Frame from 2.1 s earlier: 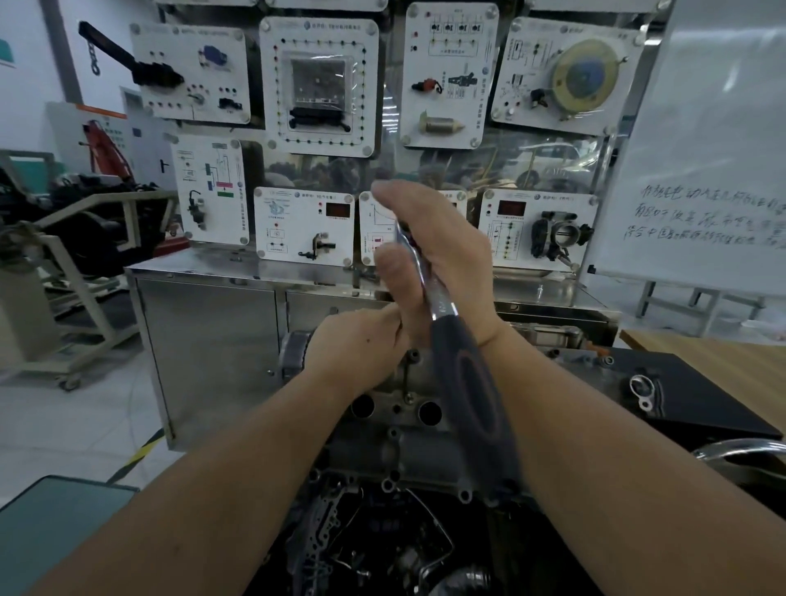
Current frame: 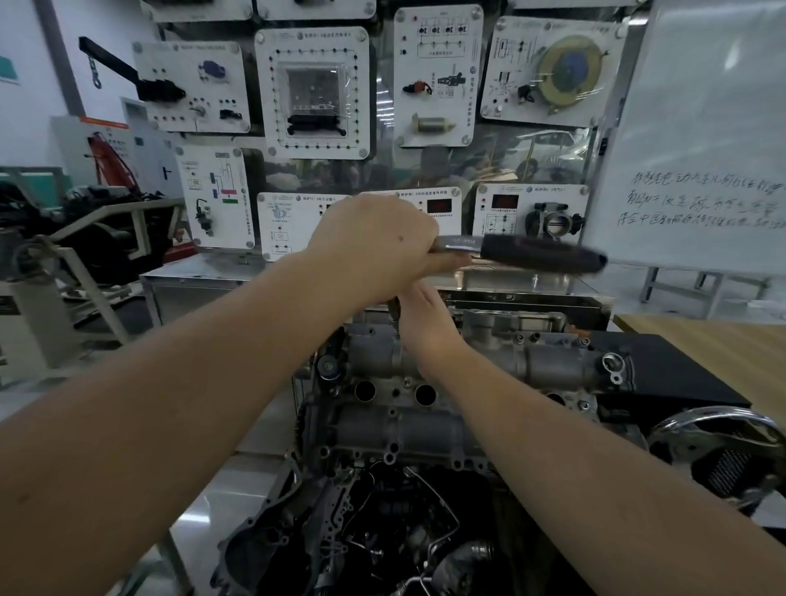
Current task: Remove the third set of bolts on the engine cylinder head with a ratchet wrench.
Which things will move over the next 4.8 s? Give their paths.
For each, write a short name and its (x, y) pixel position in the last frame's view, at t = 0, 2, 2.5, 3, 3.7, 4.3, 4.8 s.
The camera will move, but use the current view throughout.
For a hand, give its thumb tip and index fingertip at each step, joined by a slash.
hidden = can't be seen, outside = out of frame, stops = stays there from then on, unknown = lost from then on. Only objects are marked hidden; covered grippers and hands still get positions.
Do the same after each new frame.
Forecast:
ratchet wrench with black handle: (479, 247) (287, 247) (440, 322) (455, 208) (333, 299) (459, 208) (279, 250)
left hand: (466, 255)/(399, 257) (328, 207)/(361, 228) (417, 266)/(442, 250) (459, 229)/(418, 259) (404, 239)/(424, 222) (438, 235)/(419, 248) (318, 208)/(339, 212)
right hand: (403, 281)/(380, 297) (381, 329)/(378, 338) unknown

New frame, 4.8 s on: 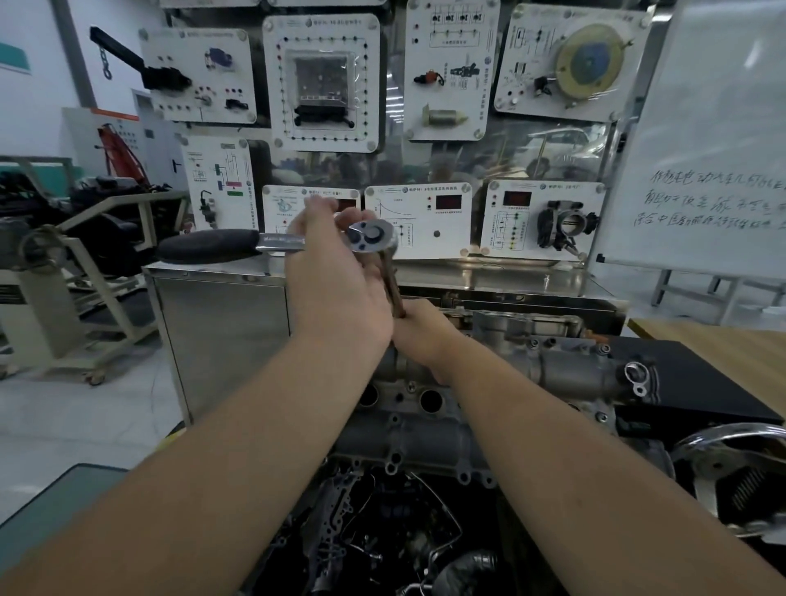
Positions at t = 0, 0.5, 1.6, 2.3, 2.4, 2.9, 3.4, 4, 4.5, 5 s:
ratchet wrench with black handle: (276, 242) (468, 285) (326, 276) (322, 288) (322, 287) (319, 265) (505, 279) (296, 198) (361, 290) (480, 249)
left hand: (319, 197)/(341, 201) (419, 234)/(441, 230) (436, 221)/(434, 215) (421, 227)/(440, 228) (406, 219)/(435, 226) (410, 211)/(428, 205) (463, 247)/(419, 252) (346, 172)/(366, 186) (426, 224)/(427, 208) (450, 271)/(381, 284)
right hand: (376, 318)/(377, 333) (383, 317)/(381, 321) (379, 318)/(381, 335) (381, 319)/(387, 338) (383, 321)/(388, 336) (383, 321)/(380, 337) (411, 373)/(405, 376) (379, 327)/(372, 331) (370, 316)/(371, 324) (368, 311)/(382, 337)

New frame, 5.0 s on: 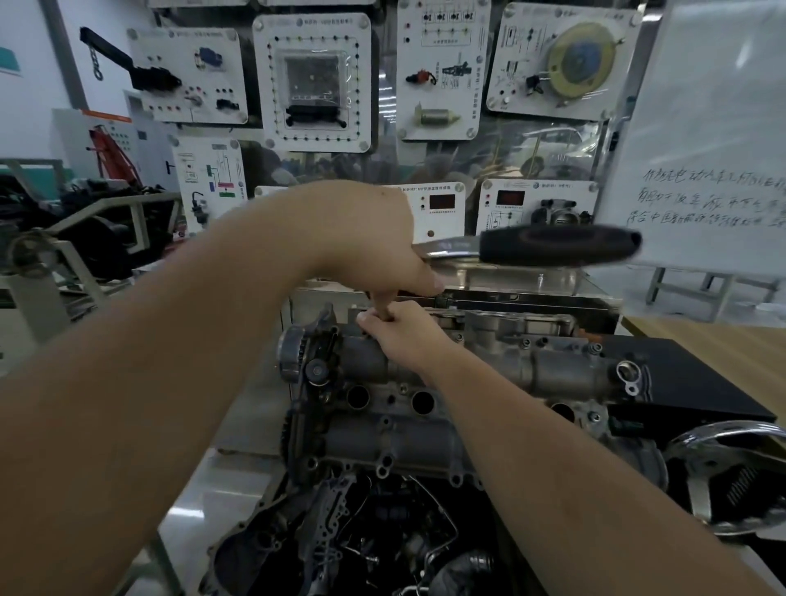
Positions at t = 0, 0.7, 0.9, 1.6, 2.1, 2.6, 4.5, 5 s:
ratchet wrench with black handle: (469, 248) (283, 275) (361, 317) (432, 196) (276, 254) (452, 277) (434, 220) (249, 293)
left hand: (438, 271)/(368, 284) (372, 212)/(398, 224) (436, 252)/(448, 232) (451, 221)/(427, 270) (361, 194)/(362, 188) (406, 232)/(420, 232) (420, 269)/(407, 289) (298, 206)/(346, 214)
right hand: (358, 312)/(372, 338) (366, 325)/(364, 333) (369, 320)/(364, 327) (366, 330)/(361, 332) (358, 308)/(363, 332) (365, 315)/(369, 331) (357, 323)/(363, 336) (364, 321)/(359, 331)

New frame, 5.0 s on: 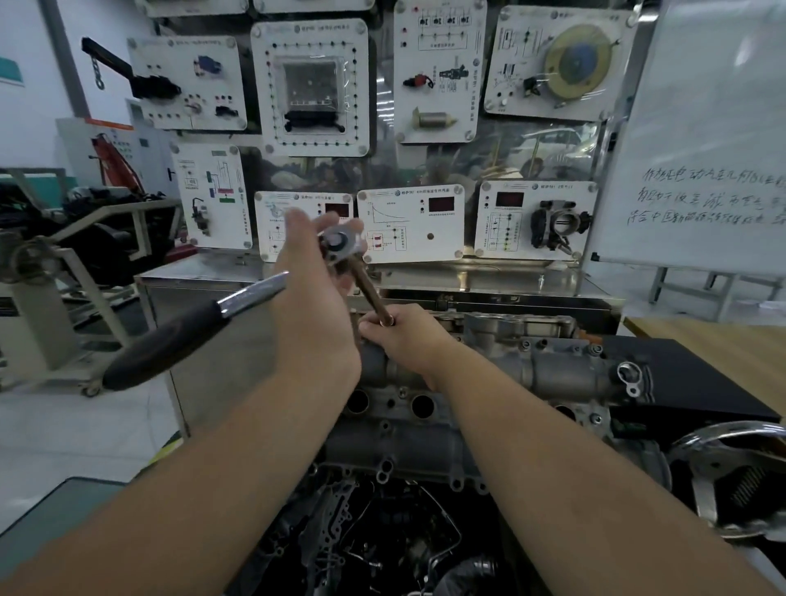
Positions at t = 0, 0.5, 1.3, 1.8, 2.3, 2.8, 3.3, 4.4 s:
ratchet wrench with black handle: (246, 299) (448, 284) (255, 293) (447, 282) (415, 213) (266, 267) (404, 293) (288, 321)
left hand: (293, 212)/(341, 218) (397, 230)/(419, 225) (300, 202)/(346, 205) (393, 238)/(413, 233) (450, 258)/(429, 335) (328, 202)/(359, 206) (405, 219)/(403, 212) (372, 250)/(349, 205)
right hand: (362, 325)/(357, 335) (367, 316)/(366, 330) (363, 320)/(369, 341) (374, 325)/(376, 345) (362, 337)/(361, 326) (356, 315)/(366, 342) (365, 325)/(366, 331) (373, 340)/(365, 345)

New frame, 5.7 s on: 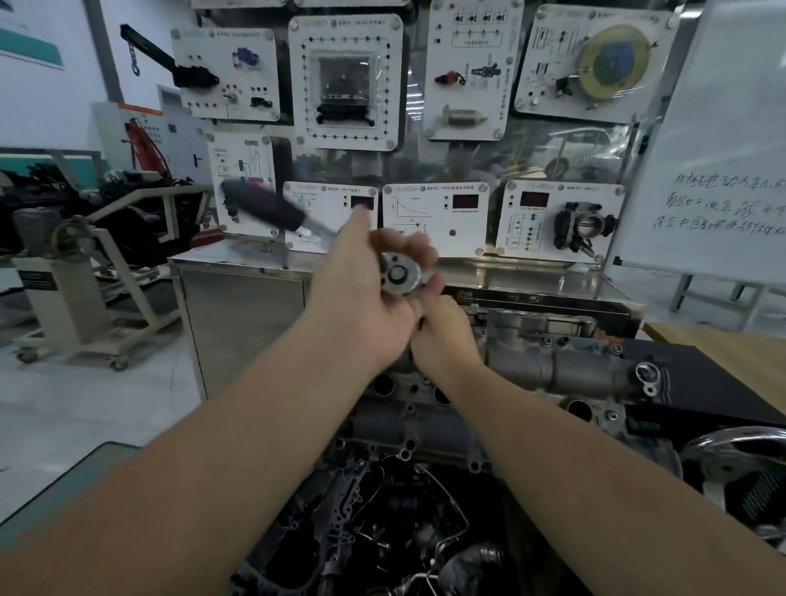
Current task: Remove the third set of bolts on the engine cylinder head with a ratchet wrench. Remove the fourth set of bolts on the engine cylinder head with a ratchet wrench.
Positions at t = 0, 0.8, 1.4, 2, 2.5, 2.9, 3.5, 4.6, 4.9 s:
ratchet wrench with black handle: (317, 229) (214, 271) (231, 287) (626, 374) outside outside outside outside outside
long dark cylinder head bolt: hidden hidden (434, 306) outside hidden hidden hidden hidden hidden
left hand: (369, 213)/(401, 239) (292, 212)/(337, 255) (308, 218)/(351, 270) (753, 359)/(782, 462) outside outside unknown
right hand: (425, 323)/(414, 329) (420, 326)/(423, 329) (439, 301)/(441, 303) (726, 418)/(744, 441) outside unknown

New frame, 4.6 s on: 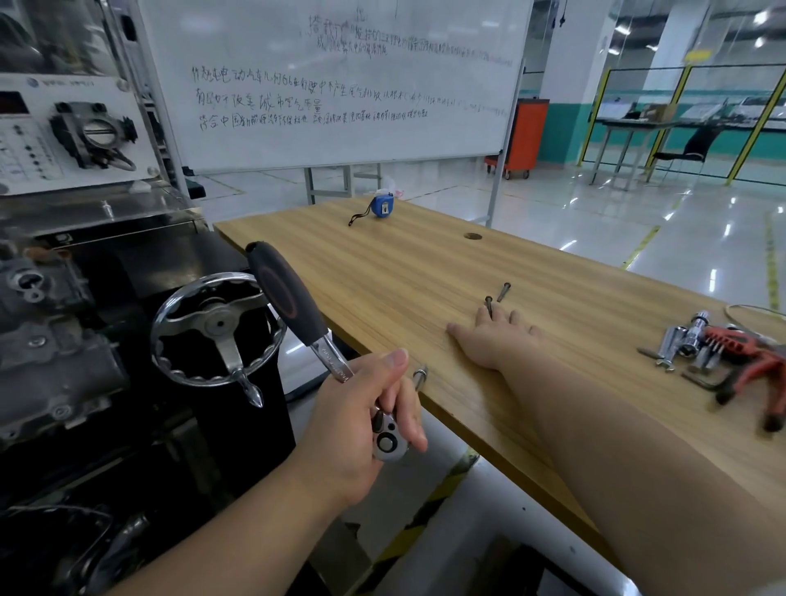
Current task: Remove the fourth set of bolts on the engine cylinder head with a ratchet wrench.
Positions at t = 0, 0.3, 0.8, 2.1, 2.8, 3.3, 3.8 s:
ratchet wrench with black handle: (327, 351) (315, 351) (272, 338) hidden outside hidden outside
left hand: (407, 357)/(390, 413) (394, 357)/(375, 413) (359, 339)/(341, 394) unknown
right hand: (451, 321)/(484, 307) (450, 316)/(486, 303) (409, 304)/(435, 285) outside outside outside outside

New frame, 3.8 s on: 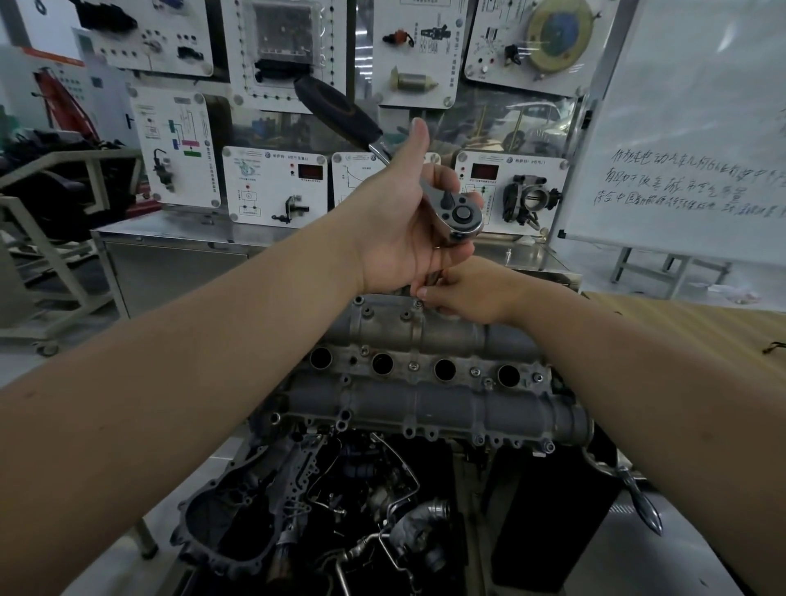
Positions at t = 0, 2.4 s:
ratchet wrench with black handle: (384, 154) (474, 297)
left hand: (418, 122)/(452, 189) (413, 321)/(410, 306)
right hand: (419, 288)/(427, 300) (411, 220)/(376, 217)

